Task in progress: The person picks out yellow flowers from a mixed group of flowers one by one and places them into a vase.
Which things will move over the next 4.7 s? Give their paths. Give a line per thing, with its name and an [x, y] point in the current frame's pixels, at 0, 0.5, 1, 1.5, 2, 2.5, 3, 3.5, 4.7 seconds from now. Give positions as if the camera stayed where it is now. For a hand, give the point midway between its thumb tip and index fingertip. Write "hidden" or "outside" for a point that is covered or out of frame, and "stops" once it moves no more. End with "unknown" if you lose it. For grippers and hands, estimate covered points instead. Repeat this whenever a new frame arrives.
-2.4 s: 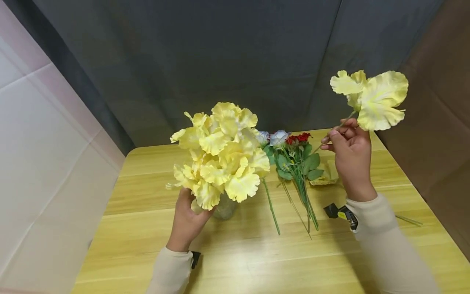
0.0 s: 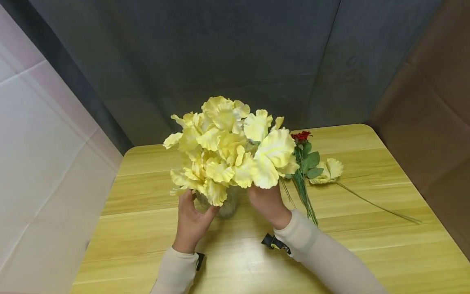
yellow flower with long stem: [328, 171] [328, 171] [328, 171] [328, 171] [328, 171] [330, 170] [333, 152] [335, 131] [386, 140]

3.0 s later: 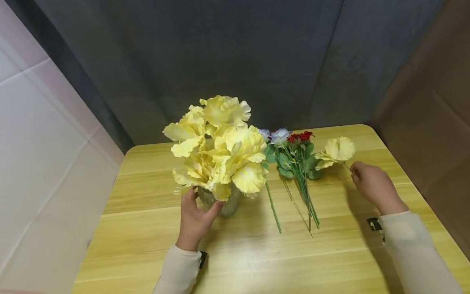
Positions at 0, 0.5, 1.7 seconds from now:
yellow flower with long stem: [336, 152] [339, 131] [393, 140]
right hand: [339, 173] [322, 159] [321, 150]

